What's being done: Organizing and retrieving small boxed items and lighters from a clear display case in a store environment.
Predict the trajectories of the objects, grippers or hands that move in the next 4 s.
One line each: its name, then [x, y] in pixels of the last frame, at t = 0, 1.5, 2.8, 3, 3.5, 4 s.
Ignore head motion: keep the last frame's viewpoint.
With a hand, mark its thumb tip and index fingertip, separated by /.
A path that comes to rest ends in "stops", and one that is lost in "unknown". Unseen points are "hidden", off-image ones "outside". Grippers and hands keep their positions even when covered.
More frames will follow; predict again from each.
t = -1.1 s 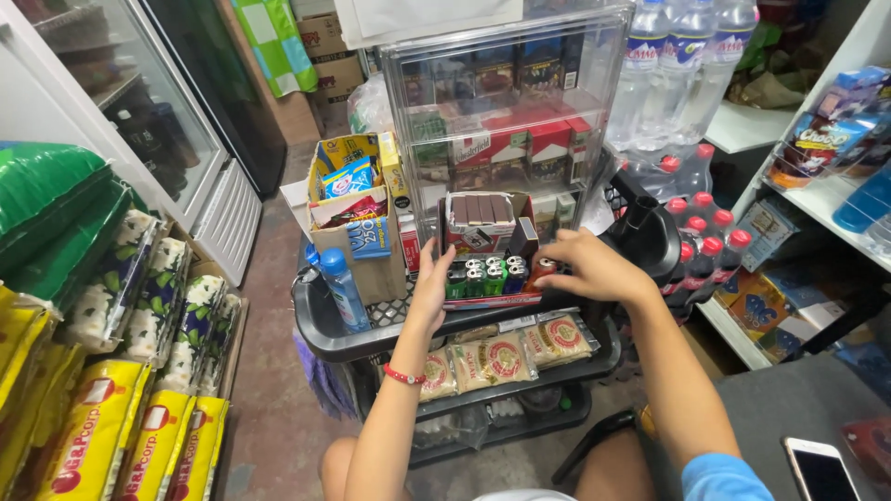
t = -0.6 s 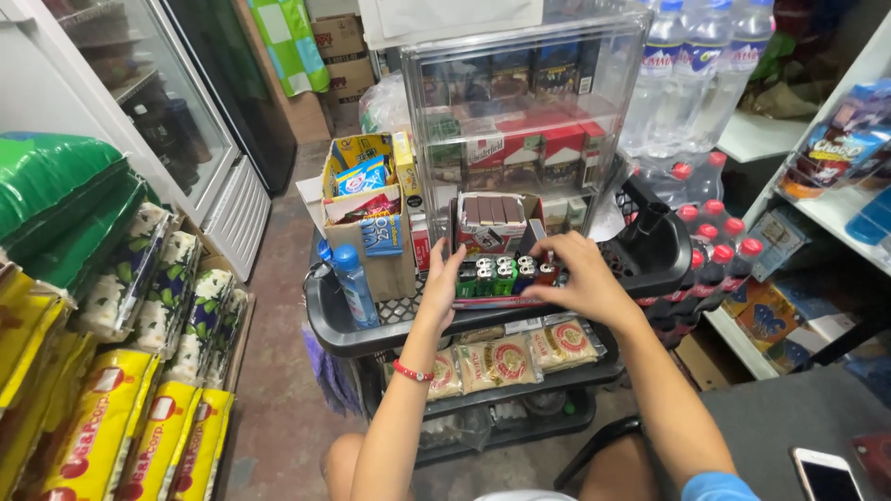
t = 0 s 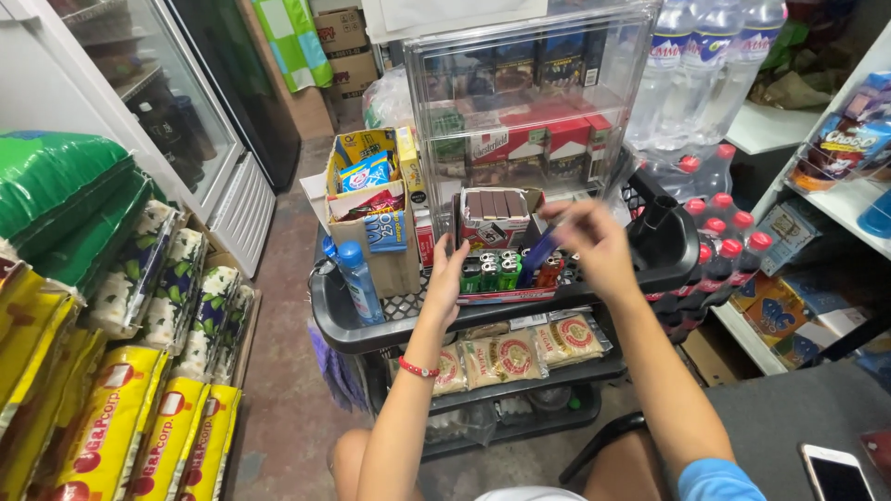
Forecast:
blue lighter: [537, 256] [595, 233] [563, 256] [540, 263] [530, 271] [528, 273]
right hand: [557, 233]/[564, 218] [607, 200]/[584, 217] [555, 246]/[563, 224] [536, 265]/[544, 242] [526, 270]/[535, 254] [526, 273]/[532, 260]

